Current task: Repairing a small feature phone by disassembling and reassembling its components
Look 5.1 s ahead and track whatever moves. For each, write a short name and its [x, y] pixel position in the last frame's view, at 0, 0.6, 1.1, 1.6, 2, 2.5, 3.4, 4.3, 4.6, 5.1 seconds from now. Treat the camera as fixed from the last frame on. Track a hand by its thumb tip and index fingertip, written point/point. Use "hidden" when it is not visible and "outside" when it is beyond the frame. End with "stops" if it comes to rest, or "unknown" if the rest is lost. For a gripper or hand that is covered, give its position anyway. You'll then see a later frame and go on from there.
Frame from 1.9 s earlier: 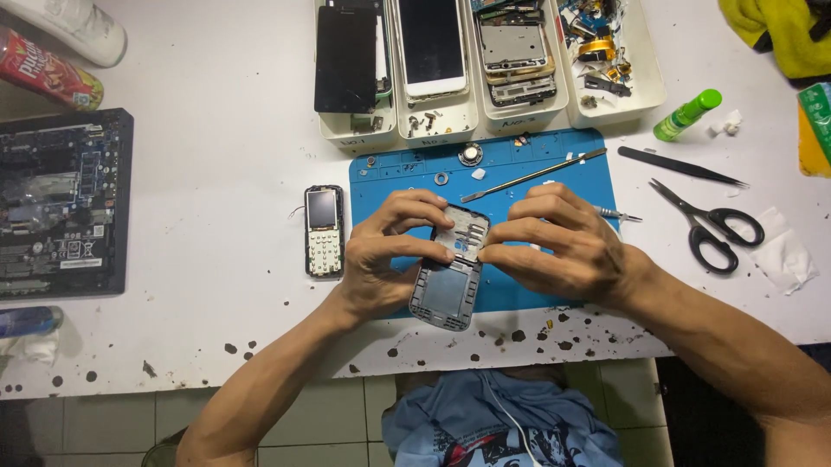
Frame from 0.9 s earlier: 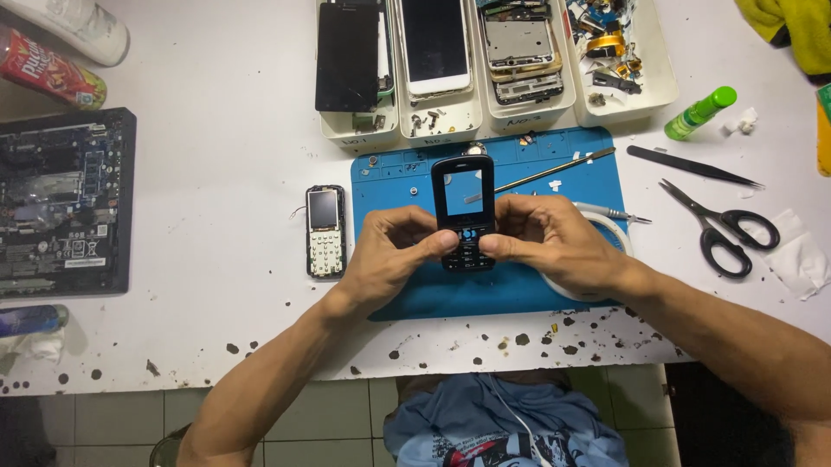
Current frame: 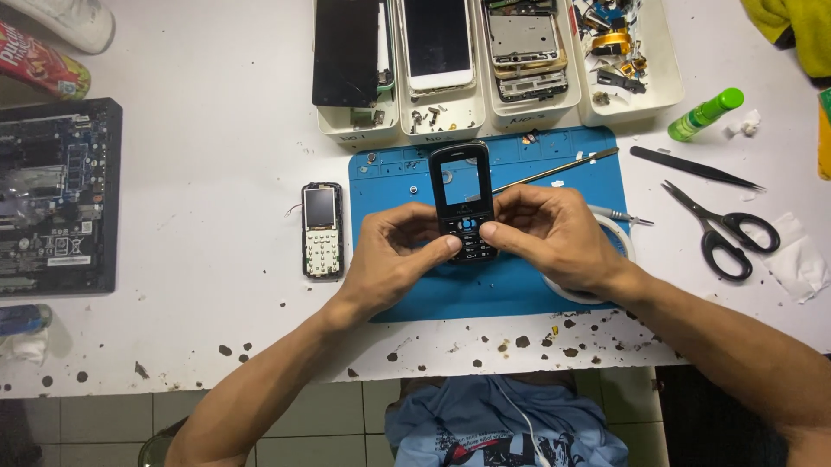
black phone front housing with keypad: [464, 205] [465, 207] [463, 202] [461, 205] [473, 219] [476, 224] [475, 222] [470, 213] stops
left hand: [461, 242]/[460, 220] [454, 236]/[457, 224] [449, 225]/[452, 215] [449, 222]/[454, 211] [462, 238]/[464, 228] [460, 243]/[462, 234] [460, 241]/[463, 231] [460, 238]/[463, 225] [461, 239]/[462, 225] [464, 247]/[461, 229]
right hand: [482, 231]/[482, 222] [483, 227]/[480, 227] [484, 222]/[478, 222] [491, 223]/[484, 181] [483, 242]/[481, 239] [484, 232]/[485, 235] [482, 230]/[482, 232] [490, 222]/[488, 221] [483, 233]/[482, 230] [482, 241]/[484, 234]

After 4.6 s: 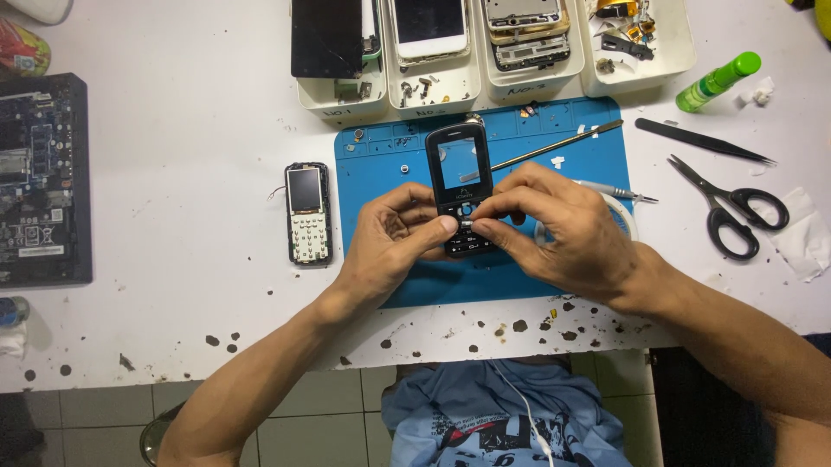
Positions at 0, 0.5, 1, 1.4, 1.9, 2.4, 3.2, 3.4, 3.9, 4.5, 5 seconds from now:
black phone front housing with keypad: [464, 193] [462, 197] [473, 200] [480, 207] [473, 202] [472, 226] [490, 306] [487, 314] [494, 345] [493, 344] [468, 289]
left hand: [456, 222]/[457, 207] [459, 230]/[456, 210] [462, 230]/[465, 213] [467, 235]/[473, 217] [460, 230]/[460, 217] [461, 239]/[461, 221] [469, 277]/[469, 288] [463, 293]/[467, 295] [467, 310]/[475, 318] [457, 299]/[472, 299] [448, 262]/[440, 230]
right hand: [480, 215]/[478, 212] [478, 223]/[481, 216] [483, 237]/[473, 159] [483, 244]/[466, 157] [485, 243]/[462, 185] [477, 239]/[478, 223] [490, 265]/[485, 267] [501, 276]/[487, 275] [526, 321]/[494, 309] [507, 309]/[499, 322] [517, 266]/[489, 266]

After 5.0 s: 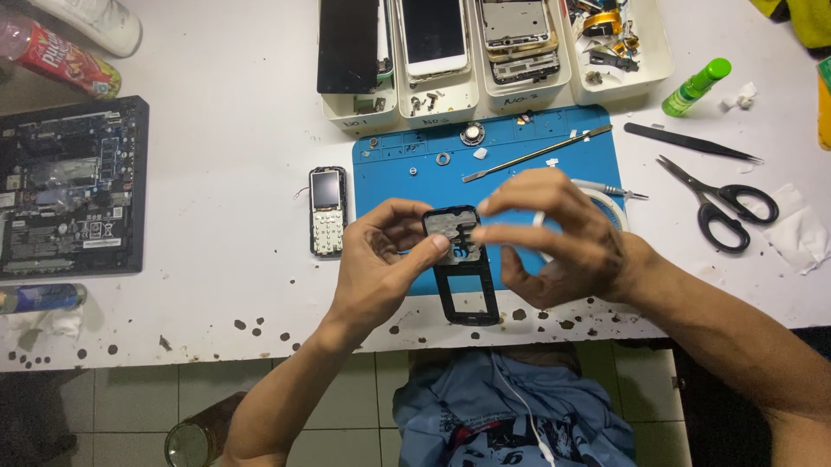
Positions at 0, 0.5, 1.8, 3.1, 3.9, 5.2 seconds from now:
black phone front housing with keypad: [462, 265] [467, 257] [472, 270] [464, 234] [473, 231] [482, 209]
left hand: [444, 238]/[438, 214] [449, 227]/[440, 209] [447, 267]/[441, 234] [453, 208]/[428, 188] [454, 221]/[433, 188] [410, 182]/[428, 170]
right hand: [504, 242]/[476, 237] [478, 233]/[460, 169] [461, 253]/[440, 190] [477, 222]/[467, 158] [477, 219]/[470, 157] [496, 198]/[491, 135]

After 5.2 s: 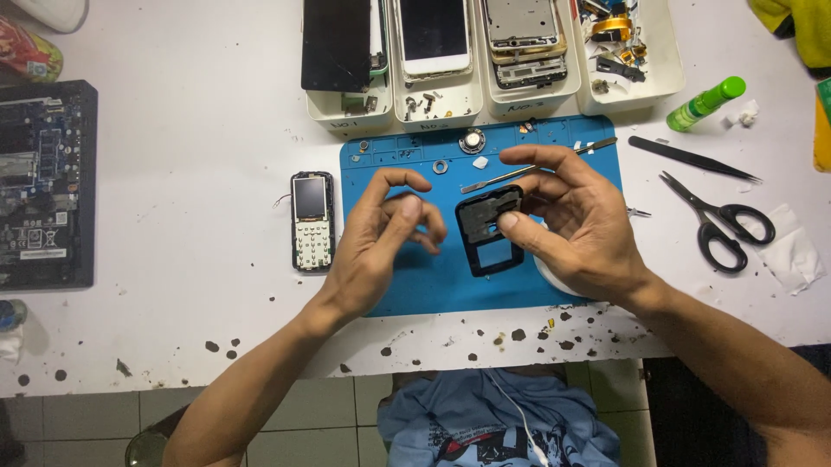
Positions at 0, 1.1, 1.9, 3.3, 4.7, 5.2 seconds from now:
black phone front housing with keypad: [491, 232] [474, 222] [470, 204] [452, 196] [451, 210] [452, 211]
left hand: [414, 203]/[431, 186] [436, 222]/[466, 209] [463, 240]/[458, 208] [456, 228]/[449, 198] [462, 235]/[449, 212] [459, 235]/[457, 211]
right hand: [506, 221]/[502, 152] [490, 228]/[503, 159] [472, 235]/[467, 213] [474, 229]/[465, 214] [475, 235]/[462, 219] [476, 240]/[465, 223]

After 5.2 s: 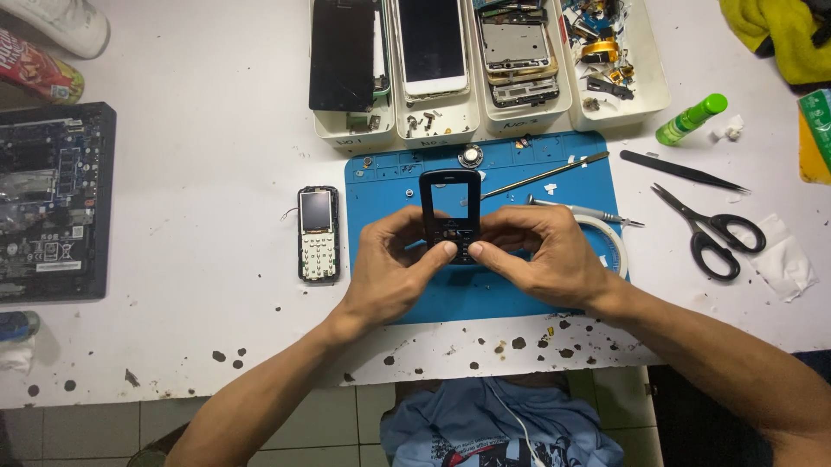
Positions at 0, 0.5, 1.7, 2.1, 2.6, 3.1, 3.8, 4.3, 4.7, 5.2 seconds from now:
black phone front housing with keypad: [452, 222] [451, 222] [456, 206] [460, 203] [466, 208] stops
left hand: [458, 244]/[457, 221] [462, 246]/[457, 225] [453, 241]/[450, 202] [450, 235]/[450, 215] [457, 241]/[457, 222] [455, 243]/[459, 225] [455, 245]/[459, 227] [457, 246]/[462, 226] [461, 247]/[466, 228] [454, 247]/[459, 221]

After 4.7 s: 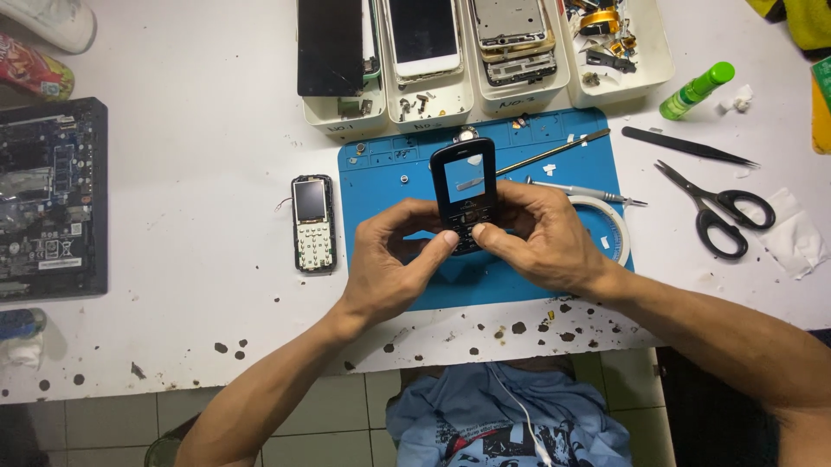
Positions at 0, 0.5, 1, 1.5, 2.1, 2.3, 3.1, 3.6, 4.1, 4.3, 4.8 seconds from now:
black phone front housing with keypad: [465, 201] [461, 198] [423, 244] stops
small navigation key ring: [436, 167] [436, 167] [436, 167] [436, 167] [436, 167] [436, 169] [461, 214] [459, 221] [452, 229] [424, 212] [357, 157]
left hand: [456, 233]/[459, 212] [448, 232]/[453, 206] [412, 274]/[407, 233] [437, 294]/[435, 262] [463, 338]/[439, 270] [468, 339]/[440, 270] [399, 182]/[410, 170] [419, 207]/[431, 194] [440, 227]/[449, 223] [417, 219]/[420, 214] [357, 162]/[357, 145]
right hand: [465, 226]/[456, 211] [468, 231]/[453, 209] [503, 197]/[490, 175] [588, 130]/[585, 109] [487, 183]/[480, 165] [447, 179]/[430, 148] [470, 211]/[458, 203] [476, 225]/[464, 221] [467, 232]/[455, 222] [575, 164]/[581, 143] [516, 219]/[505, 201]

